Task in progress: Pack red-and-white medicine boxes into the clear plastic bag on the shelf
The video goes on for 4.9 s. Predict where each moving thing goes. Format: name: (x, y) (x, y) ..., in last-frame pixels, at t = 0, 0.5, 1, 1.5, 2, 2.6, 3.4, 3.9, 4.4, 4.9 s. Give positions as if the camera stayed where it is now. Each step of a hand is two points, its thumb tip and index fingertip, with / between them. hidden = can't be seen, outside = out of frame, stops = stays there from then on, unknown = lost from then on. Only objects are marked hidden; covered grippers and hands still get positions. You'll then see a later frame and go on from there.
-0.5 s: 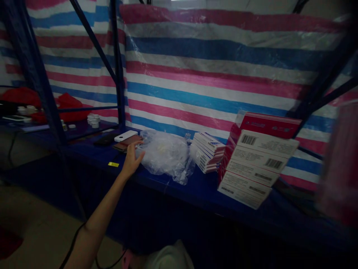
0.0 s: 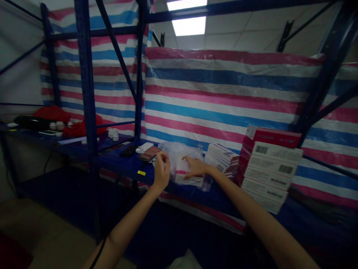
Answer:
left hand: (167, 159)/(169, 156) (189, 164)/(188, 164) (180, 155)/(180, 150) (185, 169)/(185, 165) (178, 187)/(181, 186) (166, 175)/(162, 174) (173, 180)/(177, 173) (171, 172)/(173, 167) (176, 166)/(177, 164) (182, 174)/(178, 164)
right hand: (186, 178)/(181, 158) (197, 167)/(195, 164) (200, 158)/(202, 152) (191, 166)/(186, 160) (184, 188)/(181, 185) (185, 190)/(179, 183) (182, 194)/(181, 192) (209, 180)/(208, 180) (201, 168)/(199, 167) (193, 179)/(187, 163)

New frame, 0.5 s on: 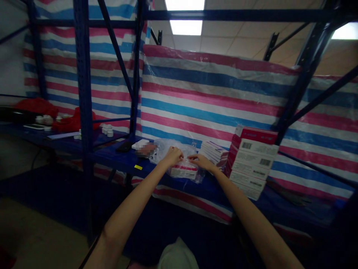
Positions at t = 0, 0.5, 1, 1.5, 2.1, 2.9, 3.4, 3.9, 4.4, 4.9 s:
red-and-white medicine box: (185, 170) (184, 168) (183, 160) (185, 168) (185, 168) (185, 168) (185, 168) (186, 169) (186, 168) (190, 156)
translucent white bag: (183, 164) (184, 164) (182, 157) (182, 163) (181, 165) (182, 165) (183, 167) (181, 166) (181, 166) hidden
left hand: (183, 159)/(183, 159) (176, 151)/(176, 146) (180, 163)/(180, 160) (174, 179)/(176, 179) (162, 169)/(159, 168) (169, 173)/(173, 166) (167, 167)/(169, 162) (171, 161)/(172, 159) (177, 168)/(173, 159) unknown
right hand: (191, 162)/(189, 159) (193, 154)/(195, 148) (186, 161)/(182, 155) (179, 180)/(176, 177) (180, 182)/(175, 176) (177, 185)/(176, 184) (201, 173)/(200, 173) (194, 163)/(192, 162) (187, 172)/(182, 158) (187, 167)/(186, 146)

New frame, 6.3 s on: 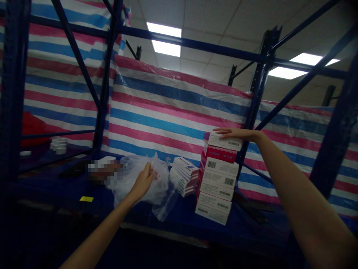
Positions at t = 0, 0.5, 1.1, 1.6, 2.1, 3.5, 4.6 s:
translucent white bag: (143, 181) (154, 154) (138, 181) (134, 183) (143, 185) (155, 175) (142, 186)
left hand: (155, 174)/(156, 170) (147, 156)/(153, 149) (114, 146)/(123, 141) (123, 149)/(132, 144) (121, 173)/(118, 166) (128, 146)/(136, 150) (128, 174)/(133, 170)
right hand: (221, 135)/(215, 130) (166, 170)/(169, 150) (171, 172)/(169, 169) (148, 185)/(148, 182) (167, 172)/(166, 172) (182, 164)/(181, 162) (145, 185)/(148, 177)

